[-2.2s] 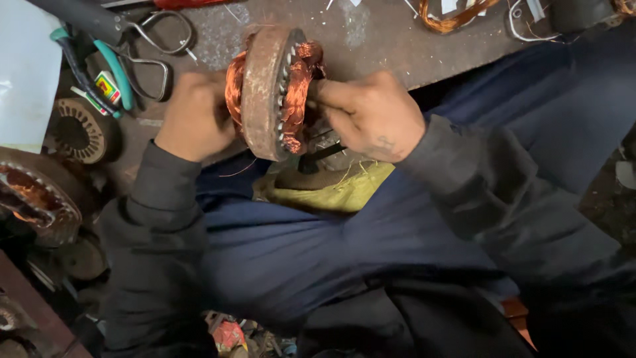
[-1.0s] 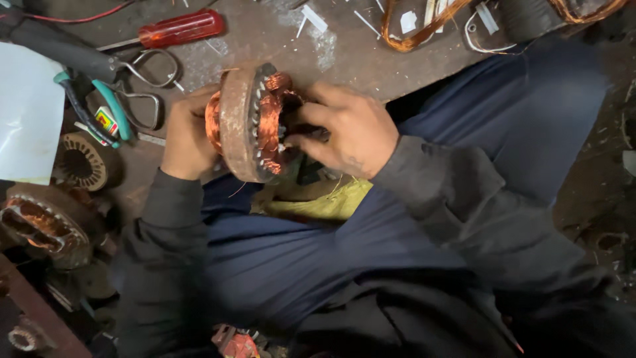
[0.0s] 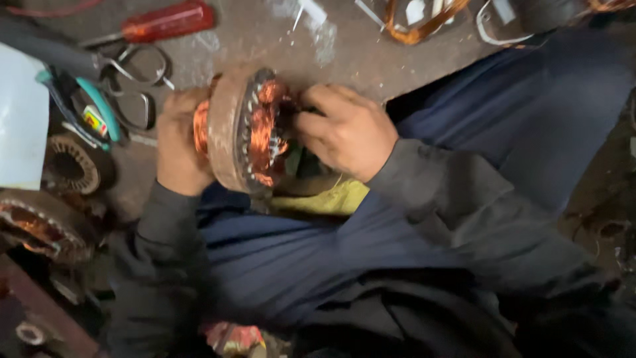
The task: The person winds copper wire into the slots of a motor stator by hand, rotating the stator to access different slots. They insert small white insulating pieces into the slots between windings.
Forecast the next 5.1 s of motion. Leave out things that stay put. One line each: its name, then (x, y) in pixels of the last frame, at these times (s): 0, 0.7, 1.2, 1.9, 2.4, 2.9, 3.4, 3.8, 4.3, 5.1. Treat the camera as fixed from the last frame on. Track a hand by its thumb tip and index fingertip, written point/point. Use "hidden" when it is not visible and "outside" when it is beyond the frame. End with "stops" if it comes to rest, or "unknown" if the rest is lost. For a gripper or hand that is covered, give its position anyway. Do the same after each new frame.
rusty motor stator with copper windings: (238, 127) (246, 127) (246, 123) (240, 104) (241, 110) (238, 117) (242, 122) stops
left hand: (237, 132)/(224, 99) (247, 135)/(239, 112) (241, 128)/(234, 104) (236, 114)/(225, 95) (229, 115)/(222, 103) (238, 118)/(217, 96) (237, 139)/(230, 113) (237, 130)/(228, 105) (246, 130)/(236, 105) (243, 132)/(233, 107)
right hand: (305, 136)/(301, 125) (300, 140)/(300, 126) (317, 124)/(315, 107) (307, 149)/(274, 120) (311, 150)/(277, 119) (329, 133)/(289, 99) (307, 136)/(297, 121) (306, 136)/(309, 120) (307, 134)/(298, 112) (310, 129)/(300, 105)

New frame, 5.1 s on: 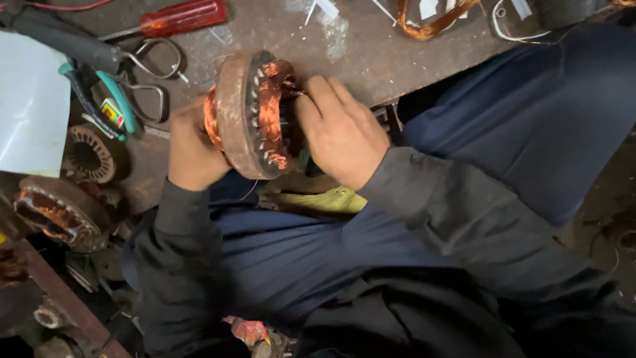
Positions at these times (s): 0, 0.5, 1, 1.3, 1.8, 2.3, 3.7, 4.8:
rusty motor stator with copper windings: (248, 115) (248, 115) (256, 126) (256, 126) (258, 122) (259, 123) (268, 109) (273, 100)
left hand: (249, 125)/(240, 101) (250, 125)/(237, 95) (261, 170)/(255, 130) (259, 162)/(248, 127) (250, 155)/(243, 130) (249, 152)/(240, 127) (277, 172)/(250, 129) (276, 166)/(252, 133)
right hand: (315, 124)/(305, 100) (314, 132)/(307, 118) (317, 129)/(308, 110) (314, 137)/(308, 124) (320, 142)/(310, 127) (316, 139)/(305, 122) (339, 139)/(320, 122) (331, 147)/(303, 125)

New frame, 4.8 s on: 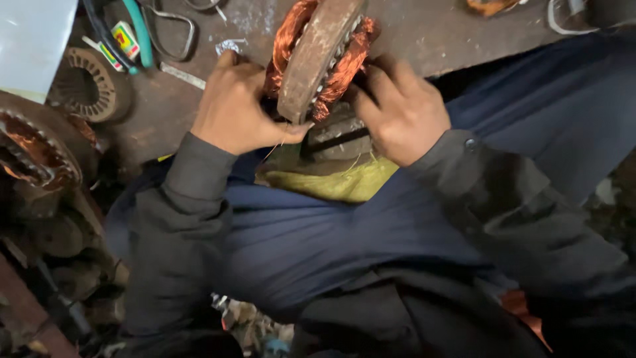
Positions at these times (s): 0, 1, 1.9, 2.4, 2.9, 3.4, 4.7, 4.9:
rusty motor stator with copper windings: (318, 56) (324, 53) (316, 66) (302, 62) (301, 63) stops
left hand: (304, 132)/(284, 92) (291, 69)/(299, 37) (281, 75)/(279, 48) (283, 73)/(279, 50) (293, 74)/(286, 56) (303, 73)/(292, 41) (305, 76)/(296, 40) (301, 71)/(293, 49)
right hand: (371, 114)/(350, 86) (374, 96)/(369, 83) (384, 84)/(374, 61) (382, 94)/(365, 67) (366, 81)/(366, 58) (369, 88)/(372, 67) (371, 94)/(373, 60) (366, 95)/(368, 73)

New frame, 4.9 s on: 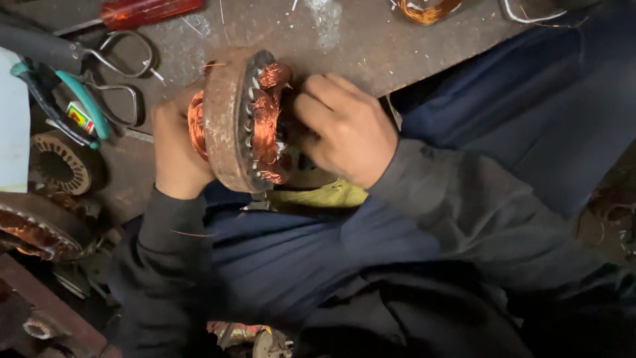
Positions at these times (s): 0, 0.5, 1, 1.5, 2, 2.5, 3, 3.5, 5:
rusty motor stator with copper windings: (236, 119) (236, 128) (240, 130) (245, 130) (244, 126) (240, 124) (240, 126) (240, 118) (258, 118)
left hand: (241, 118)/(230, 97) (235, 99)/(208, 94) (239, 104)/(232, 69) (248, 109)/(236, 76) (243, 105)/(235, 82) (241, 106)/(228, 68) (237, 104)/(228, 67) (237, 93)/(231, 74) (256, 103)/(244, 82)
right hand: (307, 133)/(300, 115) (317, 140)/(291, 123) (298, 129)/(307, 111) (289, 122)/(300, 83) (295, 120)/(294, 87) (288, 120)/(304, 91) (287, 113)/(291, 75) (286, 118)/(298, 79) (292, 120)/(284, 85)

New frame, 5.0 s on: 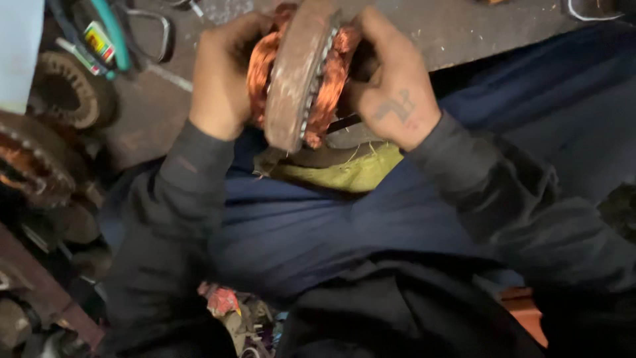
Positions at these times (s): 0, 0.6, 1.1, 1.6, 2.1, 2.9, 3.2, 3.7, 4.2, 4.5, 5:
rusty motor stator with copper windings: (300, 76) (254, 108) (266, 80) (280, 67) stops
small white insulating strip: hidden hidden outside outside (334, 153) (353, 175) (359, 187) (354, 184) (336, 180) (339, 173) (343, 187)
left hand: (296, 61)/(287, 37) (211, 87)/(179, 32) (211, 85)/outside (214, 111)/(125, 67) (324, 169)/(306, 144) (322, 187)/(331, 184) (331, 198)/(343, 193) (333, 189)/(334, 162) (308, 195)/(281, 144) (311, 189)/(301, 171) (320, 195)/(316, 171)
right hand: (333, 85)/(335, 45) (386, 1)/outside outside outside (363, 153)/(349, 124) (358, 168)/(363, 156) (364, 187)/(363, 166) (376, 171)/(377, 171) (362, 182)/(364, 138) (370, 169)/(379, 157) (365, 188)/(363, 158)

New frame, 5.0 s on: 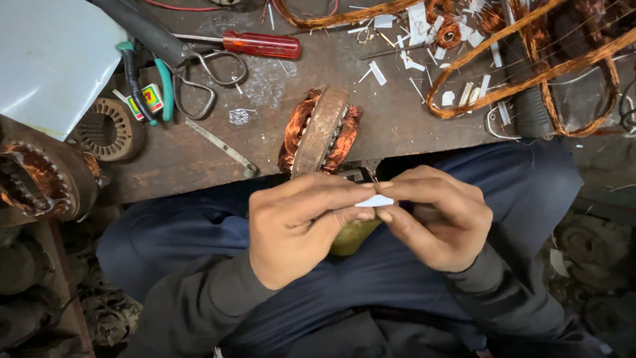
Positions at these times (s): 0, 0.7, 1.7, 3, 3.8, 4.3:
small white insulating strip: (375, 201) (368, 201) (385, 201) hidden (348, 148) hidden
left hand: (360, 204)/(364, 183) (356, 199)/(362, 185) (370, 224)/(373, 208) (350, 197)/(359, 196) (319, 138)/(287, 82) (328, 140)/(299, 89)
right hand: (384, 207)/(388, 183) (375, 203)/(383, 189) (390, 214)/(382, 195) (373, 213)/(375, 193) (359, 157)/(363, 147) (351, 153)/(354, 143)

